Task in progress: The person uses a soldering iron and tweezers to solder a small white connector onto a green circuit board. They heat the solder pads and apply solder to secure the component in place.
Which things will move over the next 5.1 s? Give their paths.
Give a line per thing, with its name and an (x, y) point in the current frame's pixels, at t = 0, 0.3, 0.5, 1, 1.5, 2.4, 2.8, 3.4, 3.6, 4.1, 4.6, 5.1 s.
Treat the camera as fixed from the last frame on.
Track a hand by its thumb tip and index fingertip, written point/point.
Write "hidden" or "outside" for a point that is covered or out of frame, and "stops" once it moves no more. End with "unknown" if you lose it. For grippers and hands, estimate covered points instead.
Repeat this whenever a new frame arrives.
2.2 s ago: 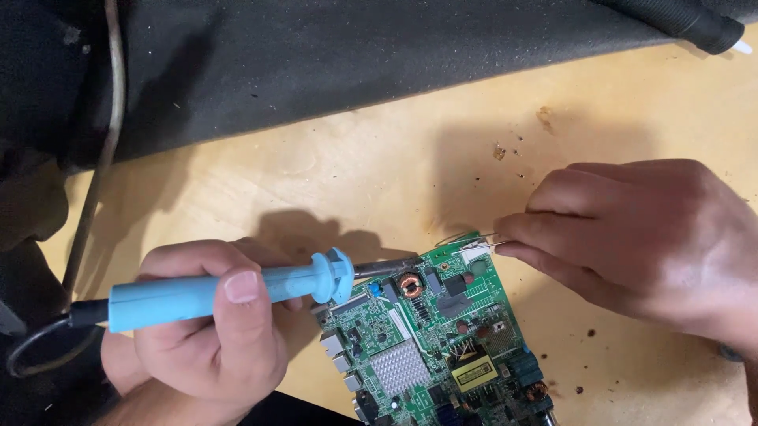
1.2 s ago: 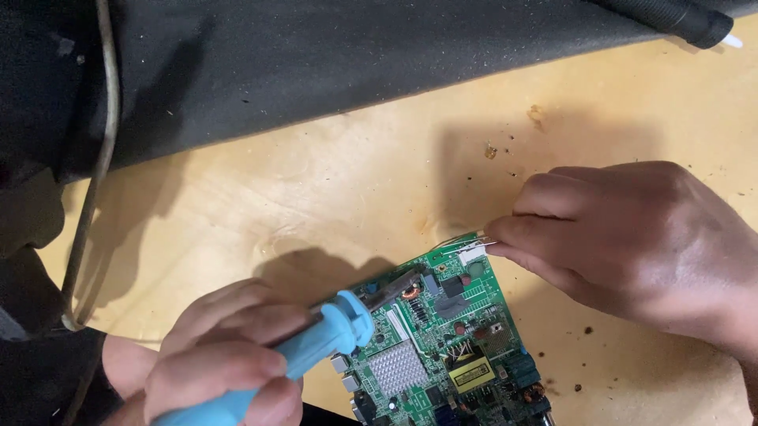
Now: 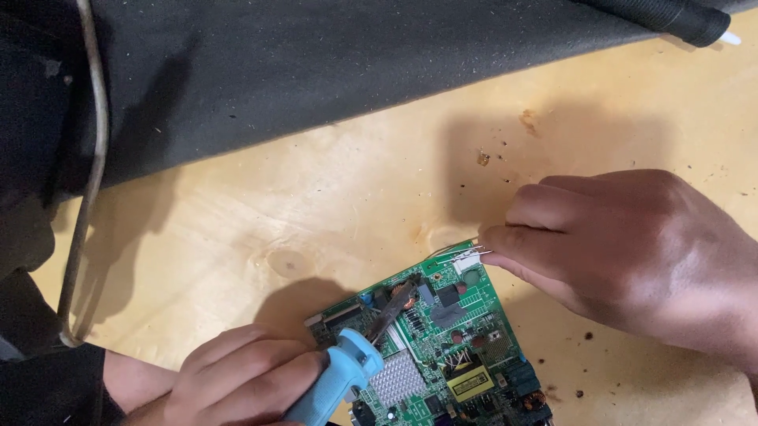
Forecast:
blue soldering iron: (348, 364) (262, 337) (228, 337) (277, 386) (326, 358) (344, 356) (336, 364) (344, 361) stops
left hand: (309, 401)/(320, 361) (169, 390)/(171, 348) (180, 350)/(171, 396) outside/(246, 410) (329, 390)/(288, 391) (333, 360)/(275, 409) (323, 390)/(283, 408) (332, 377)/(279, 409) (329, 377)/(282, 403) (329, 380)/(278, 407) (318, 393)/(283, 405) (314, 391)/(296, 387)
right hand: (536, 223)/(505, 249) (516, 227)/(510, 248) (507, 230)/(507, 241) (505, 240)/(499, 244) (521, 226)/(501, 249) (527, 231)/(501, 249) (532, 235)/(502, 249) (531, 229)/(503, 254) (533, 229)/(503, 253) (525, 234)/(500, 253) stops

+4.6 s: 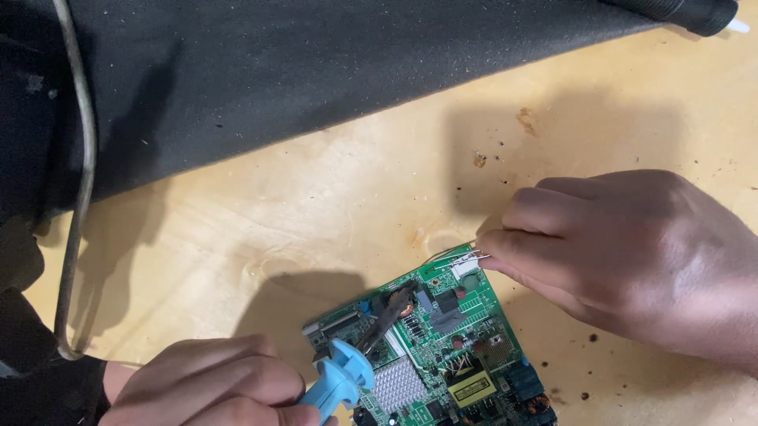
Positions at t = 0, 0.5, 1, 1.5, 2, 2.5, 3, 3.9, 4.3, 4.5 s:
left hand: (314, 408)/(279, 421) (312, 403)/(294, 400) (320, 387)/(260, 418) (313, 395)/(261, 418) (317, 387)/outside (326, 398)/outside (319, 391)/outside (332, 396)/outside (299, 400)/(260, 415) (304, 403)/outside

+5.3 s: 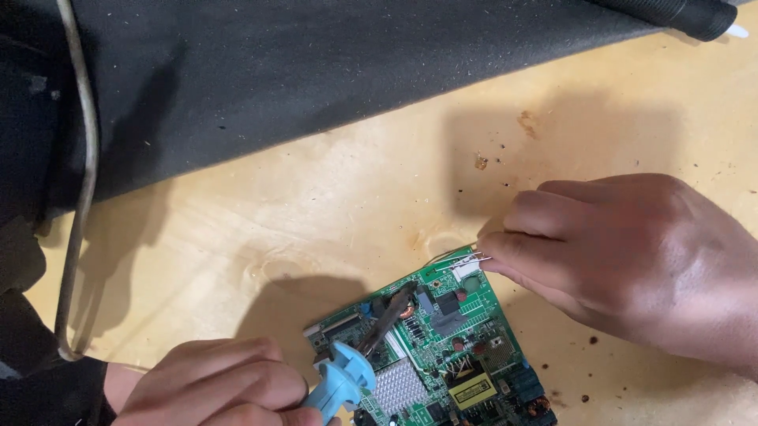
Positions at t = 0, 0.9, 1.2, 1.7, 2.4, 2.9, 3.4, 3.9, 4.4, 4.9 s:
left hand: (322, 406)/(276, 422) (330, 401)/outside (330, 403)/(288, 422) (307, 413)/(288, 408) (303, 416)/(287, 413) (318, 391)/outside (315, 396)/(257, 425) (313, 388)/outside (294, 400)/(269, 425) (300, 401)/outside
right hand: (536, 235)/(505, 258) (500, 267)/(497, 249) (499, 270)/(489, 248) (486, 266)/(486, 246) (486, 271)/(484, 247) (485, 268)/(487, 247) (484, 268)/(490, 249) (485, 266)/(487, 246) (486, 264)/(488, 247) (487, 270)/(486, 247)

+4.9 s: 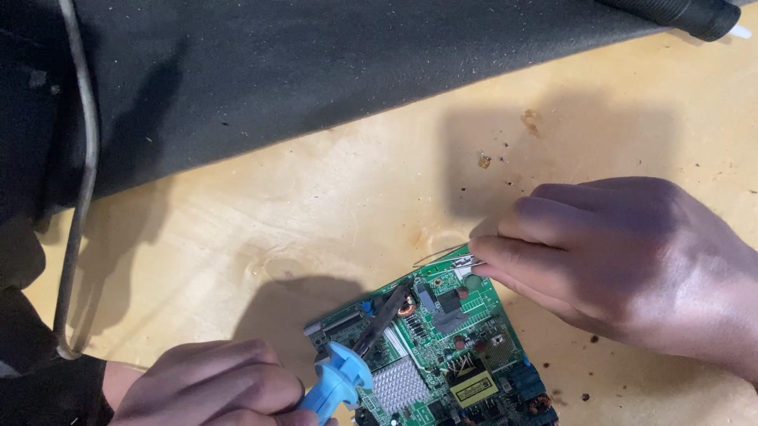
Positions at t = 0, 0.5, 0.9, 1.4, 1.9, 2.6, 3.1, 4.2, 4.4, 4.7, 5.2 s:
blue soldering iron: (338, 379) (338, 380) (340, 379) (336, 380) (335, 380) (275, 327) (299, 275) (292, 272) (280, 279) (308, 294) (310, 290)
curved metal tweezers: (470, 252) (471, 252) (472, 253) (471, 253) (475, 246) (487, 209) (487, 215) stops
left hand: (300, 400)/outside (320, 386)/outside (321, 386)/outside (319, 383)/outside (319, 397)/outside (213, 335)/(214, 316) (260, 252)/(256, 255) (252, 253)/(244, 256) (231, 265)/(226, 265) (271, 288)/(261, 283) (279, 282)/(267, 273)
right hand: (489, 269)/(488, 247) (490, 265)/(488, 247) (487, 264)/(492, 249) (487, 262)/(490, 247) (493, 258)/(495, 243) (502, 214)/(494, 201) (493, 222)/(499, 205) (494, 223)/(505, 207) (494, 225)/(499, 205) stops

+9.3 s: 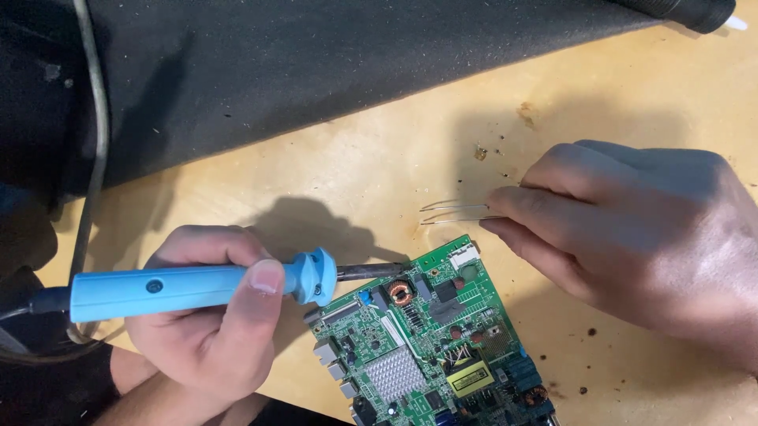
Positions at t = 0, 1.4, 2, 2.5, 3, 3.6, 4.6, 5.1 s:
blue soldering iron: (303, 277) (301, 278) (298, 276) (295, 280) (306, 282) (285, 279) hidden hidden
curved metal tweezers: (484, 212) (485, 212) (485, 212) (485, 211) (485, 212) (486, 212) (523, 131) (532, 109)
left hand: (271, 268)/(262, 263) (269, 269)/(258, 263) (265, 268)/(254, 264) (262, 269)/(253, 266) (272, 272)/(262, 269) (240, 273)/(231, 272) unknown
right hand: (493, 222)/(499, 205) (494, 219)/(500, 206) (494, 219)/(497, 201) (494, 221)/(496, 202) (492, 220)/(494, 204) (495, 220)/(497, 202) (511, 129)/(519, 123) (528, 120)/(534, 105)

